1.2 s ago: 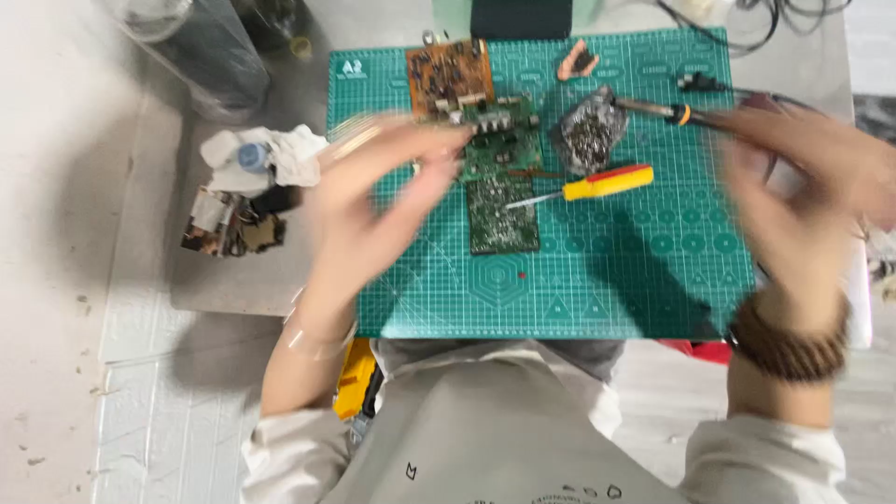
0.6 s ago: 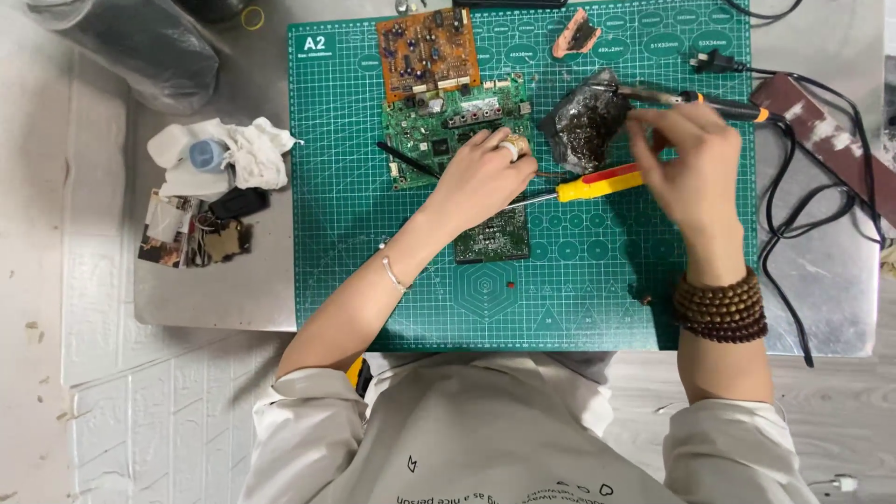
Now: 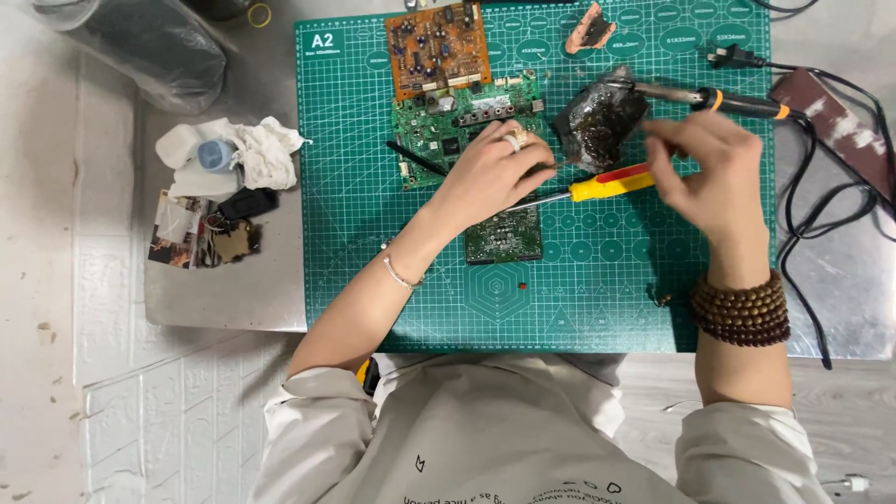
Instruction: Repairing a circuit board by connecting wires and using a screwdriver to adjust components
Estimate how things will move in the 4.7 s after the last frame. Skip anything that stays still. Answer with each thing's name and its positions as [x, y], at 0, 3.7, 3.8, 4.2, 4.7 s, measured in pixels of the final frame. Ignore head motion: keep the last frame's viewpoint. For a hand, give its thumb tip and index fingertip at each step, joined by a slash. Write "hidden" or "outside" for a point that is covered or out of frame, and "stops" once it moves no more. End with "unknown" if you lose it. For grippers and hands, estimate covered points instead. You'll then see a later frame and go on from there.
thin copper wire strip: [538, 171] hidden hidden [554, 140] [572, 141]
left hand: [554, 174]/[551, 160] [535, 149]/[545, 136] [538, 148]/[545, 131] [549, 168]/[551, 151] [551, 170]/[554, 152]

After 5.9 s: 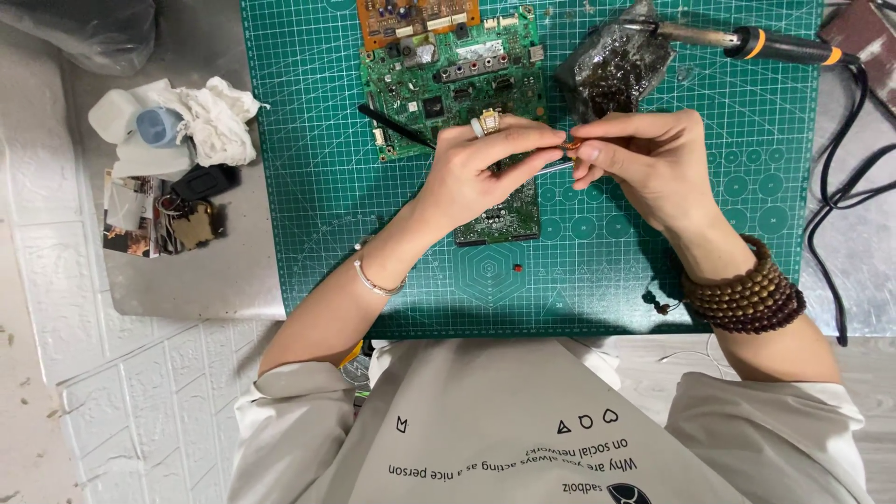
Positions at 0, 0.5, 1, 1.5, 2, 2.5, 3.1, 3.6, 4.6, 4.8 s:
right hand: [584, 148]/[579, 131] [584, 145]/[582, 131] [581, 148]/[581, 135] [573, 160]/[572, 141] [575, 157]/[573, 148] [570, 163]/[569, 149] [574, 158]/[571, 149] [573, 161]/[572, 149] [568, 163]/[567, 155] [570, 163]/[570, 162]

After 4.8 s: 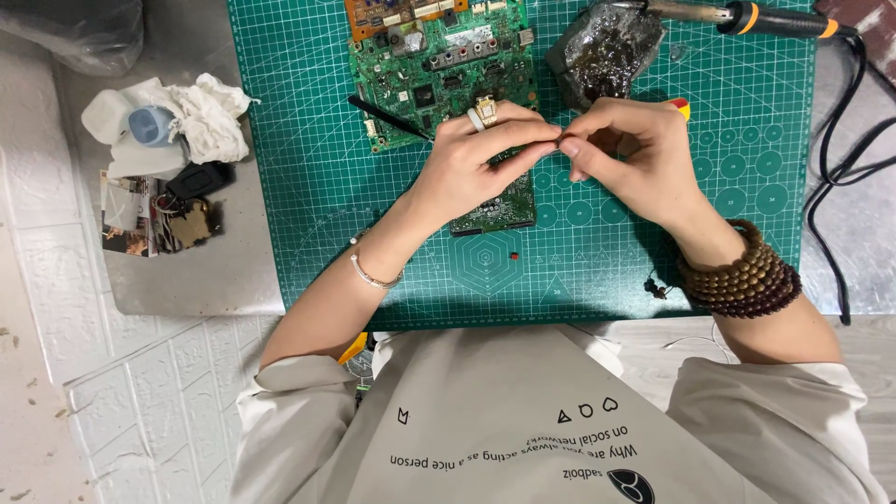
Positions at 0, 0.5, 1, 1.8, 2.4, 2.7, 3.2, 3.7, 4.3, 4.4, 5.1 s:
yellow and red screwdriver: [602, 143] [602, 143] [602, 143] [602, 143] [602, 143] [585, 147] [639, 123] [663, 112] [641, 121] [636, 123] [628, 129]
thin copper wire strip: [566, 137] [562, 134] [563, 138] [559, 139] [544, 102] [493, 59] [483, 78] [493, 96] [497, 110] [497, 113] [504, 117]
left hand: [546, 141]/[560, 133] [549, 145]/[554, 122] [552, 146]/[555, 130] [547, 149]/[556, 128] [523, 116]/[533, 104] [493, 82]/[486, 70] [499, 86]/[503, 58] [516, 104]/[523, 84] [525, 117]/[534, 101] [529, 121]/[536, 103] [528, 135]/[538, 98]
right hand: [564, 144]/[564, 143] [560, 142]/[566, 127] [560, 145]/[565, 134] [563, 153]/[559, 134] [579, 136]/[580, 114] [601, 172]/[599, 135] [656, 144]/[643, 110] [688, 122]/[670, 96] [666, 135]/[651, 104] [657, 138]/[645, 103] [653, 145]/[640, 108]

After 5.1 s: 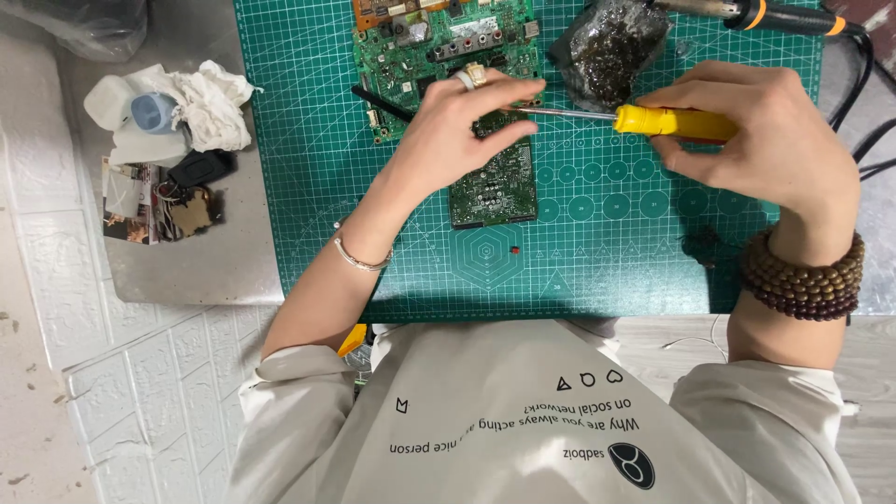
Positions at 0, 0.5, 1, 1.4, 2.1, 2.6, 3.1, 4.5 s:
yellow and red screwdriver: [634, 120] [640, 116] [609, 130] [626, 121] [586, 139] [581, 146] [575, 131] [577, 129]
thin copper wire strip: [510, 108] [514, 108] [511, 123] [511, 110] [539, 141] [543, 145] [536, 130] [531, 130]
left hand: [533, 127]/[543, 89] [532, 118]/[540, 103] [542, 142]/[554, 104] [525, 124]/[535, 102] [549, 153]/[558, 129] [549, 154]/[562, 135] [539, 141]/[547, 123] [545, 137]/[536, 115]
right hand: [658, 138]/[646, 100] [660, 139]/[648, 102] [632, 155]/[615, 114] [647, 144]/[633, 109] [609, 156]/[589, 125] [604, 164]/[588, 132] [625, 169]/[612, 116] [625, 108]/[619, 138]

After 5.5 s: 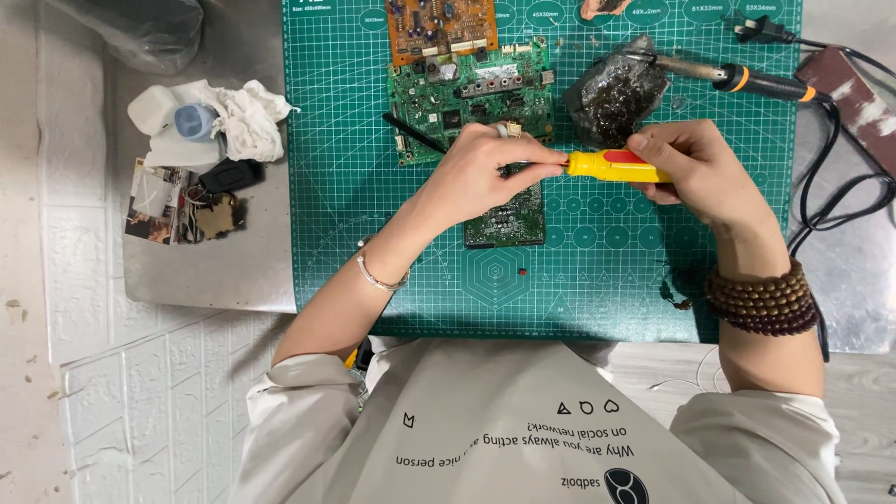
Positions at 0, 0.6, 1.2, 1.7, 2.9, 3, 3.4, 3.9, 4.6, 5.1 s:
yellow and red screwdriver: [588, 164] [585, 160] [585, 154] [586, 157] [591, 158] [592, 158] [593, 158] [592, 178] [602, 196] [605, 194]
thin copper wire strip: [546, 164] [547, 162] [551, 157] [550, 159] [544, 160] [541, 161] [539, 161] [564, 180] [574, 199] [573, 198]
left hand: [557, 173]/[566, 160] [553, 171]/[563, 153] [551, 170]/[560, 150] [551, 170]/[559, 150] [558, 170]/[560, 152] [556, 168]/[558, 153] [556, 166]/[557, 156] [558, 184]/[566, 174] [565, 201]/[570, 197] [564, 200]/[570, 194]
right hand: [630, 138]/[619, 176] [626, 184]/[620, 149] [636, 174]/[630, 143] [627, 184]/[632, 143] [637, 180]/[636, 141] [638, 180]/[638, 141] [639, 181]/[640, 142] [603, 202]/[598, 159] [577, 203]/[596, 206] [581, 204]/[597, 201]

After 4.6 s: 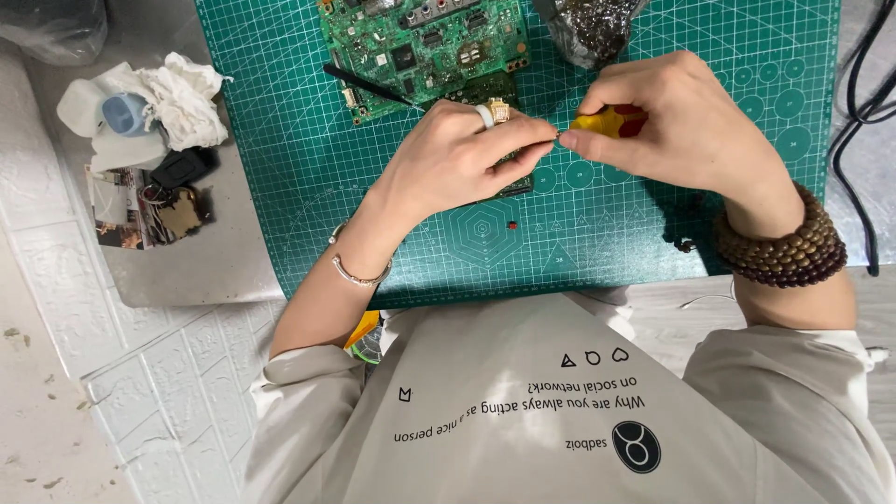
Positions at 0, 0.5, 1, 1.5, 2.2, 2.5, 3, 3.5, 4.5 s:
thin copper wire strip: [556, 136] [554, 136] [535, 142] [547, 128] [535, 129] [545, 128] [550, 134] [544, 135] [536, 135]
right hand: [561, 140]/[586, 139] [566, 140]/[586, 134] [562, 141]/[583, 134] [567, 133]/[594, 129] [560, 134]/[571, 152] [563, 134]/[581, 148] [557, 135]/[575, 141] [557, 138]/[572, 140] [556, 145]/[572, 156]

